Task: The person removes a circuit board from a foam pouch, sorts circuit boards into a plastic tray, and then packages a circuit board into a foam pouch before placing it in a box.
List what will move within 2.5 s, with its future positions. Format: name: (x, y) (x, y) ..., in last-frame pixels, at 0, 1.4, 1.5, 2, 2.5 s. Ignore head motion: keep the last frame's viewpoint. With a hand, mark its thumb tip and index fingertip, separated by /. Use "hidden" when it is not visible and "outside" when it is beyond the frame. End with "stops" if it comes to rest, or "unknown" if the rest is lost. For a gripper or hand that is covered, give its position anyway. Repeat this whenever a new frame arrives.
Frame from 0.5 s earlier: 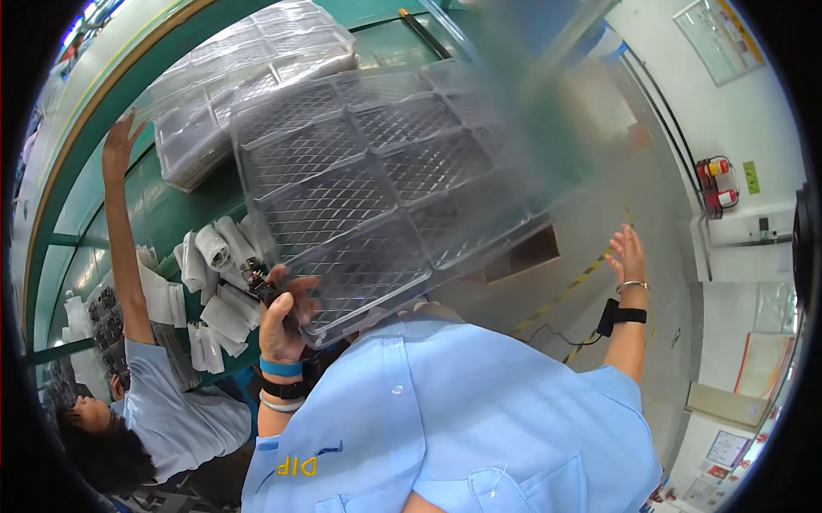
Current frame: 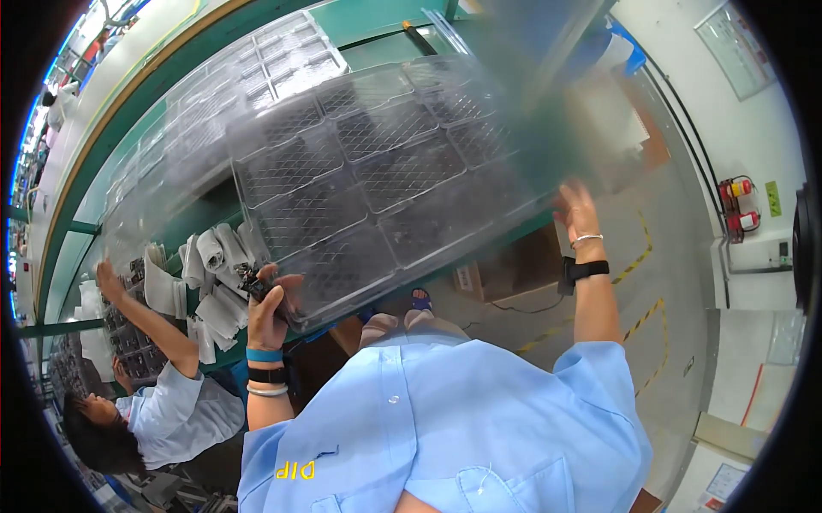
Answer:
clear plastic compartment tray: (389, 183) (375, 196) (370, 195) (347, 193) (347, 193)
black circuit board: (259, 290) (289, 293) (288, 297) (262, 328) (279, 274)
left hand: (275, 286)/(274, 267) (298, 283)/(294, 283) (293, 283)/(292, 285) (242, 318)/(245, 307) (272, 273)/(275, 251)
right hand: (563, 183)/(567, 175) (518, 183)/(529, 159) (490, 178)/(498, 150) (353, 231)/(342, 209) (316, 288)/(297, 263)

